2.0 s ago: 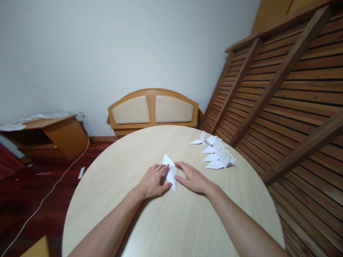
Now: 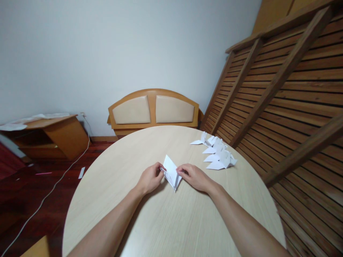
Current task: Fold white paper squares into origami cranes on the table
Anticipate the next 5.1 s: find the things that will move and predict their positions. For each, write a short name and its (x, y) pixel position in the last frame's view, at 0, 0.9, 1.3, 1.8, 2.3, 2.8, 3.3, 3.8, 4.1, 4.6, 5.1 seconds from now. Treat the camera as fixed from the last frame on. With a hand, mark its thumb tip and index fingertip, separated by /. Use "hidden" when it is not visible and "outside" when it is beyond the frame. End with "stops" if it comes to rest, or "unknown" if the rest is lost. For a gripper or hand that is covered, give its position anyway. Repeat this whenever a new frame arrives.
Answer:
partly folded white origami paper: (172, 173) (174, 178) (173, 180) (175, 181) (179, 185) (180, 186) (181, 186) (179, 183) (176, 180) stops
left hand: (163, 172)/(165, 171) (164, 173)/(163, 173) (164, 173)/(164, 173) (169, 171)/(167, 172) (172, 177)/(171, 175) (174, 179)/(172, 179) (173, 179)/(172, 177) (169, 174)/(168, 174) (166, 173)/(165, 172) (167, 172)/(166, 165) (169, 174)/(170, 166)
right hand: (178, 172)/(176, 174) (180, 168)/(179, 169) (177, 168)/(179, 171) (176, 168)/(179, 173) (177, 167)/(175, 163) (177, 165)/(176, 166) (175, 166)/(174, 164) (171, 178)/(173, 156) (172, 183)/(172, 156) (179, 173)/(173, 161) (177, 168)/(177, 168)

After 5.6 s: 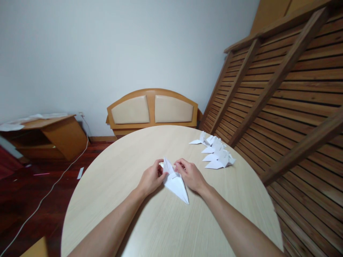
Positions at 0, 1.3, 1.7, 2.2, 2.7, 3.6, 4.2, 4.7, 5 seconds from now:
partly folded white origami paper: (175, 181) (168, 173) (167, 170) (170, 169) (170, 170) (170, 169) (169, 169) (171, 168) (172, 171)
left hand: (166, 172)/(165, 162) (164, 173)/(163, 164) (163, 173)/(159, 162) (167, 175)/(171, 172) (166, 173)/(167, 174) (168, 176)/(174, 171) (169, 181)/(165, 167) (171, 182)/(174, 168) (174, 188)/(178, 172)
right hand: (176, 165)/(174, 167) (170, 183)/(165, 169) (176, 175)/(168, 168) (179, 171)/(172, 169) (175, 173)/(174, 173) (171, 181)/(167, 169) (168, 191)/(169, 168) (172, 184)/(169, 171) (179, 169)/(174, 165)

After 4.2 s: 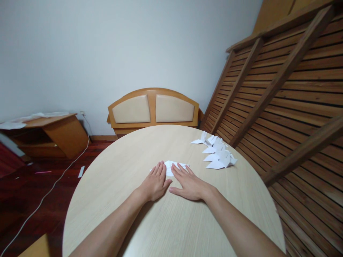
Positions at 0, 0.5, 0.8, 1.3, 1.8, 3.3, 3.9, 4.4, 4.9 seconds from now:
left hand: (170, 180)/(166, 166) (172, 182)/(175, 168) (175, 187)/(179, 172) (175, 185)/(176, 170) (175, 182)/(172, 167) (171, 180)/(173, 168) (171, 180)/(174, 167) (170, 174)/(175, 169) (170, 172)/(172, 173)
right hand: (169, 191)/(170, 168) (173, 184)/(170, 170) (180, 169)/(175, 165) (178, 171)/(172, 164) (173, 181)/(169, 168) (183, 173)/(174, 169) (180, 172)/(176, 172) (178, 173)/(173, 168) (178, 176)/(171, 170)

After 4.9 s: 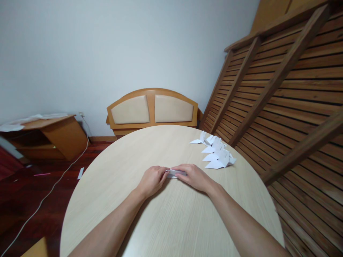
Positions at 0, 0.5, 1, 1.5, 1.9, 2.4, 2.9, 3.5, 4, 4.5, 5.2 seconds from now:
left hand: (169, 172)/(171, 173) (168, 171)/(167, 175) (167, 169)/(163, 175) (171, 181)/(177, 172) (170, 179)/(175, 170) (169, 176)/(171, 177) (169, 177)/(170, 175) (168, 175)/(168, 175) (164, 175)/(173, 171) (170, 180)/(171, 168) (173, 184)/(175, 170)
right hand: (177, 176)/(170, 170) (177, 176)/(169, 169) (174, 173)/(174, 174) (182, 166)/(182, 169) (172, 179)/(168, 166) (175, 178)/(170, 167) (176, 177)/(173, 175) (177, 172)/(175, 173) (178, 170)/(174, 170) (175, 175)/(169, 169) (174, 181)/(171, 169)

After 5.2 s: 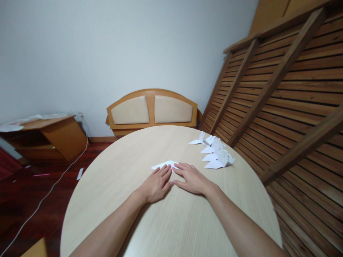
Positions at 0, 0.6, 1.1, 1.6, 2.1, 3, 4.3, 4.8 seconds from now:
partly folded white origami paper: (171, 166) (173, 169) (175, 171) (171, 171) (168, 169) (167, 169) (171, 172) (171, 175)
left hand: (173, 184)/(174, 170) (173, 186)/(179, 174) (174, 188)/(180, 176) (172, 184)/(176, 173) (166, 175)/(166, 165) (164, 174)/(163, 163) (167, 174)/(173, 173) (167, 175)/(168, 176)
right hand: (174, 181)/(170, 169) (178, 172)/(173, 162) (179, 168)/(173, 166) (173, 177)/(168, 167) (169, 183)/(169, 167) unknown

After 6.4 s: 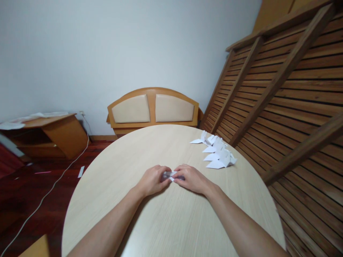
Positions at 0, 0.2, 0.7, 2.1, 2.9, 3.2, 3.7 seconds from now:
partly folded white origami paper: (171, 176) (171, 176) (172, 176) (171, 176) (173, 165) (173, 160) (169, 167)
left hand: (169, 179)/(170, 174) (169, 180)/(169, 177) (166, 181)/(169, 180) (165, 180)/(168, 178) (163, 167)/(165, 167) (162, 164)/(164, 164) (167, 171)/(171, 168)
right hand: (175, 180)/(171, 179) (175, 179)/(171, 179) (177, 179)/(173, 180) (176, 177)/(171, 177) (176, 167)/(178, 155) (174, 169)/(179, 152) (175, 168)/(170, 160)

